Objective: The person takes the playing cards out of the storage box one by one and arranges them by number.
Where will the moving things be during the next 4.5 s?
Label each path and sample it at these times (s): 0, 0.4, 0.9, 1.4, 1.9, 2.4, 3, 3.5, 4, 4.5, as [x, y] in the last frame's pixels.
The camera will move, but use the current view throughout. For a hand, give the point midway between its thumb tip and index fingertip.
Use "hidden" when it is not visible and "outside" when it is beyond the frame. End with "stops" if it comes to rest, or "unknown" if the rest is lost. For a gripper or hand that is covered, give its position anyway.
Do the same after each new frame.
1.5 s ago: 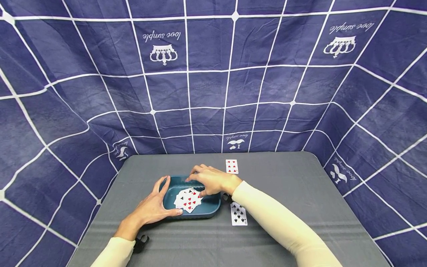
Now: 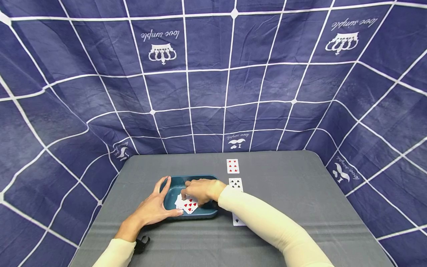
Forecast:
seven of hearts card: [191, 204] [191, 204] [190, 201] [192, 197] [195, 191] [201, 185] [210, 178] [223, 175] [234, 178] [245, 179]
right hand: [188, 207] [188, 208] [186, 204] [185, 200] [187, 196] [194, 190] [205, 182] [218, 179] [229, 182] [240, 183]

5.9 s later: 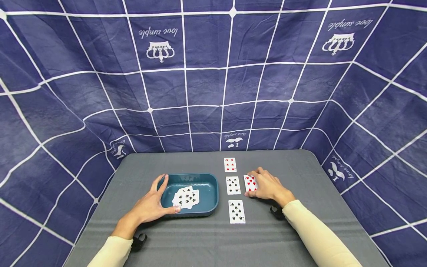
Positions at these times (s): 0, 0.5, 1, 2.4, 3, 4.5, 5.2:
right hand: [245, 187] [245, 187] [245, 188] [233, 182] [206, 181] [181, 206] [181, 205]

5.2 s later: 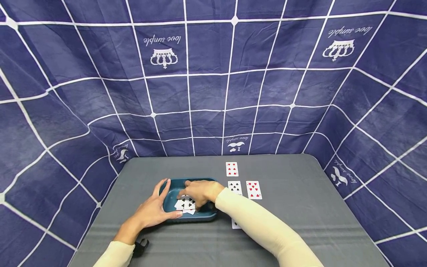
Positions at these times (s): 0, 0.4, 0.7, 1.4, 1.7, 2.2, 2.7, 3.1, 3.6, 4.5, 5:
seven of clubs card: [187, 204] [187, 202] [189, 199] [193, 194] [196, 192] [200, 190] [204, 188] [208, 185] [217, 182] [233, 180] [244, 182]
right hand: [183, 209] [183, 207] [184, 205] [187, 199] [189, 196] [192, 193] [198, 192] [202, 189] [211, 185] [227, 184] [237, 185]

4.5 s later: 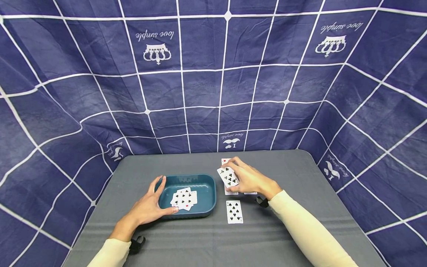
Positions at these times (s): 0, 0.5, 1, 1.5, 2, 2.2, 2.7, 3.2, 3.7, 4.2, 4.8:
seven of clubs card: [228, 177] [239, 178] [248, 179] [256, 182] [264, 184] stops
right hand: [222, 180] [232, 181] [242, 183] [251, 185] [258, 187] [261, 188] [263, 188] [263, 188] [263, 188] [260, 184] [251, 183]

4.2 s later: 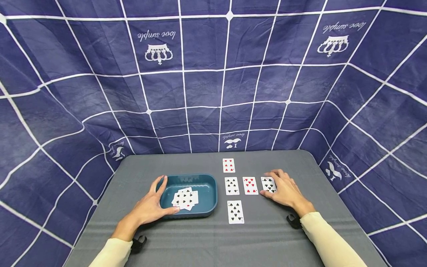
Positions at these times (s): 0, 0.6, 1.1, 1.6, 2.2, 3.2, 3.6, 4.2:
right hand: [262, 185] [252, 184] [232, 181] [208, 183] [192, 190] [181, 208] stops

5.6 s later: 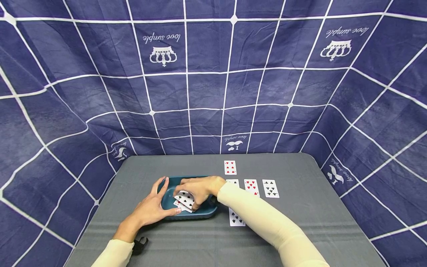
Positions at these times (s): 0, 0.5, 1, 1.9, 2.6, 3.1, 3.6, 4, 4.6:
six of spades card: [185, 199] [187, 200] [192, 196] [201, 181] [222, 170] [237, 164] [247, 162] [249, 164] [248, 167]
right hand: [179, 206] [181, 206] [182, 200] [193, 176] [216, 162] [234, 156] [246, 158] [250, 160] [248, 164]

